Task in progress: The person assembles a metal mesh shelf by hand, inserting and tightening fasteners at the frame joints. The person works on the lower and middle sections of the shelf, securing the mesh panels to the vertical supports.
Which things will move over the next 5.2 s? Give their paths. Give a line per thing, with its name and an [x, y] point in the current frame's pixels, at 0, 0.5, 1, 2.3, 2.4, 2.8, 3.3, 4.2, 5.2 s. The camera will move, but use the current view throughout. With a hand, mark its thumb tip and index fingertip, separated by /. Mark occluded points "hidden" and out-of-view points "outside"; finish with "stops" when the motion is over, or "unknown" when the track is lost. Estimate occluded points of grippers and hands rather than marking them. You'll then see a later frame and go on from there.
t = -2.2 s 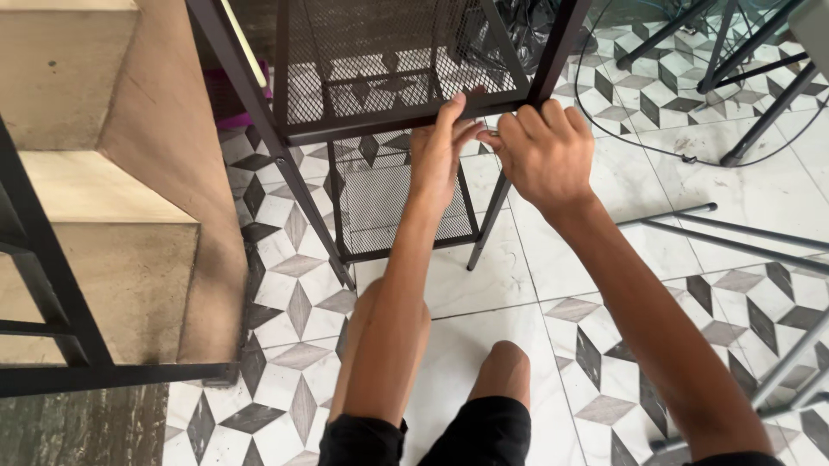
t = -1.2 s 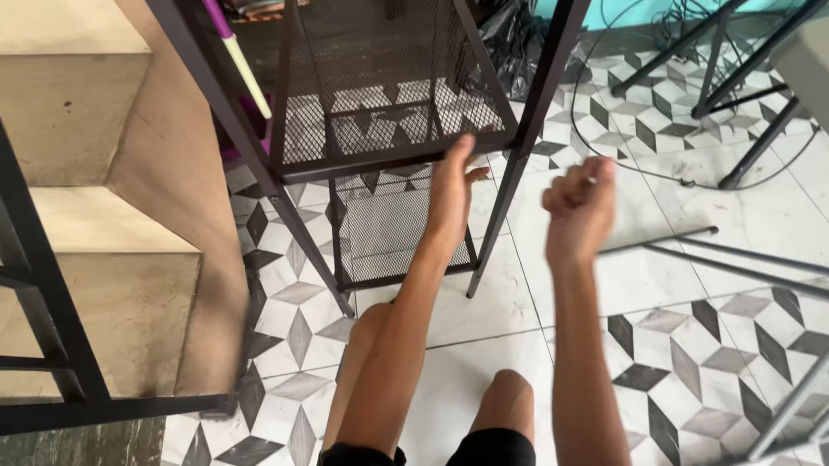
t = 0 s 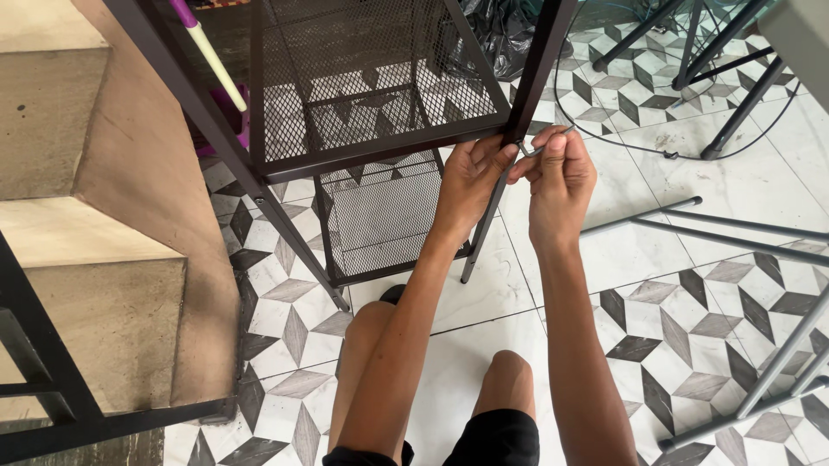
black metal mesh shelf: [369, 84] [370, 81] [371, 80] [371, 93] [372, 91] [378, 100] [379, 88] [402, 78] [398, 75]
small silver hex key: [544, 146] [540, 145] [537, 147] [527, 149] [525, 153] [528, 169] [534, 142] [575, 112] hidden
left hand: [512, 148]/[509, 130] [511, 146]/[507, 124] [511, 144]/[507, 123] [491, 126]/[523, 135] [493, 124]/[522, 134] [497, 125]/[527, 132] [504, 107]/[522, 94] [453, 149]/[433, 119] [423, 114]/[416, 147]
right hand: [559, 137]/[535, 149] [556, 130]/[534, 146] [561, 132]/[537, 142] [525, 145]/[539, 163] [529, 147]/[531, 165] [530, 166]/[529, 181] [539, 136]/[538, 164] [578, 112]/[557, 133] [602, 77]/[567, 106]

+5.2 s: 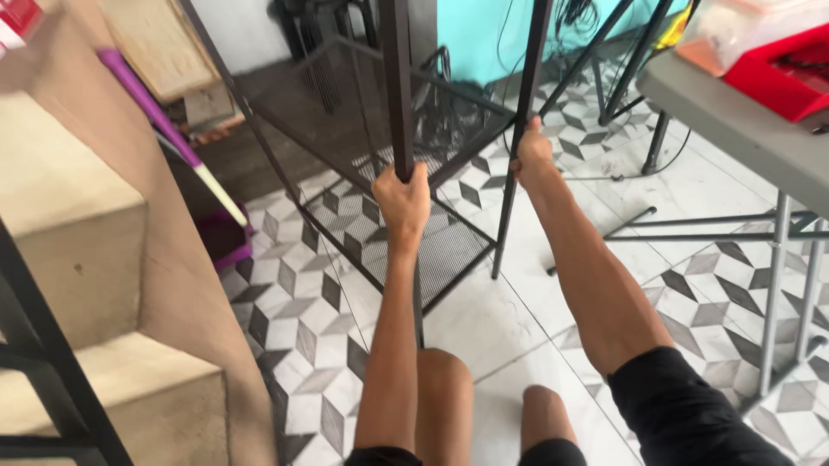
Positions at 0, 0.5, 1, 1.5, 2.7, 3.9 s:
black metal mesh shelf: [382, 142] [380, 135] [334, 150] [346, 159] [372, 150] [369, 158]
small silver hex key: hidden hidden hidden hidden [362, 224] [345, 229]
left hand: [415, 163]/[415, 188] [388, 150]/[398, 174] [248, 182]/[261, 210] [298, 209]/[269, 203] [345, 216]/[341, 198] [335, 233]/[329, 233]
right hand: [536, 112]/[516, 139] [529, 127]/[514, 153] [455, 182]/[444, 206] [461, 148]/[448, 169] [362, 226]/[367, 226] [365, 210]/[332, 228]

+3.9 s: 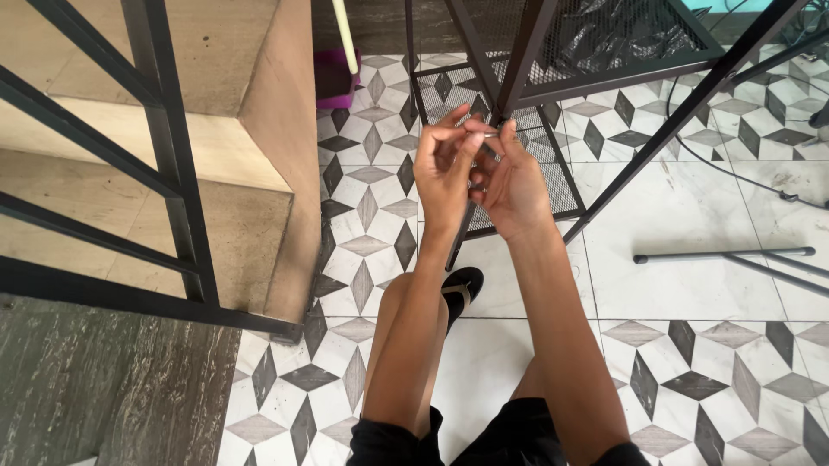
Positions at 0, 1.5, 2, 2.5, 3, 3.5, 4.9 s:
black metal mesh shelf: [551, 62] [546, 48] [545, 58] [552, 53] [543, 51] [536, 50] [548, 54]
small silver hex key: [484, 135] [498, 123] [494, 135] [497, 134] [495, 126] [471, 139] [513, 122]
left hand: [473, 135]/[466, 132] [477, 86]/[504, 95] [478, 90]/[503, 94] [487, 93]/[495, 113] [486, 85]/[490, 101] [476, 88]/[486, 98] [488, 98]/[490, 101]
right hand: [515, 123]/[470, 128] [519, 96]/[523, 108] [484, 140]/[517, 127] [498, 137]/[489, 162] [497, 134]/[502, 152] [501, 126]/[482, 136] [523, 110]/[527, 107]

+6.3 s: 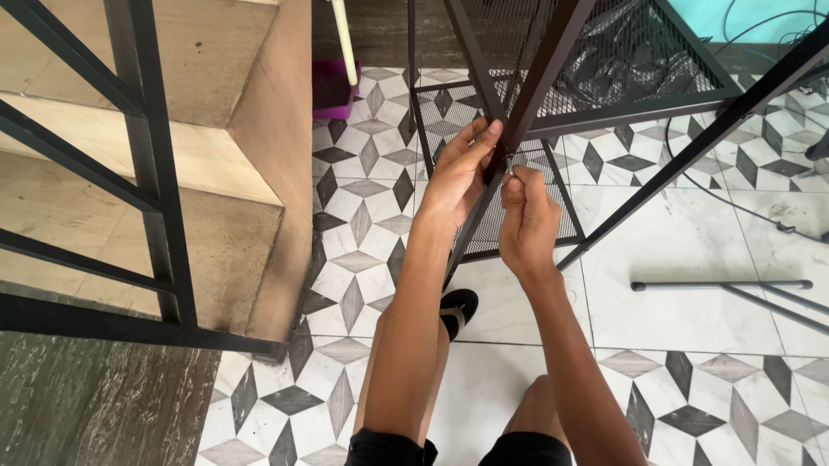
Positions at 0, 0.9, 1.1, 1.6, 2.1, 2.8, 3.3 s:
black metal mesh shelf: [563, 75] [565, 74] [564, 74] [557, 76] [569, 61] [587, 77] [584, 105]
small silver hex key: [510, 170] [509, 166] [513, 160] [510, 158] [569, 153] [661, 215] [725, 230]
left hand: [498, 123]/[503, 124] [496, 124]/[505, 127] [502, 131]/[509, 125] [498, 131]/[505, 119] [545, 130]/[553, 117] [637, 173]/[630, 154] [675, 201]/[666, 177]
right hand: [515, 175]/[511, 173] [510, 174]/[502, 184] [522, 170]/[505, 186] [512, 161]/[506, 180] [568, 155]/[548, 173] [688, 192]/[662, 211] [718, 244]/[727, 237]

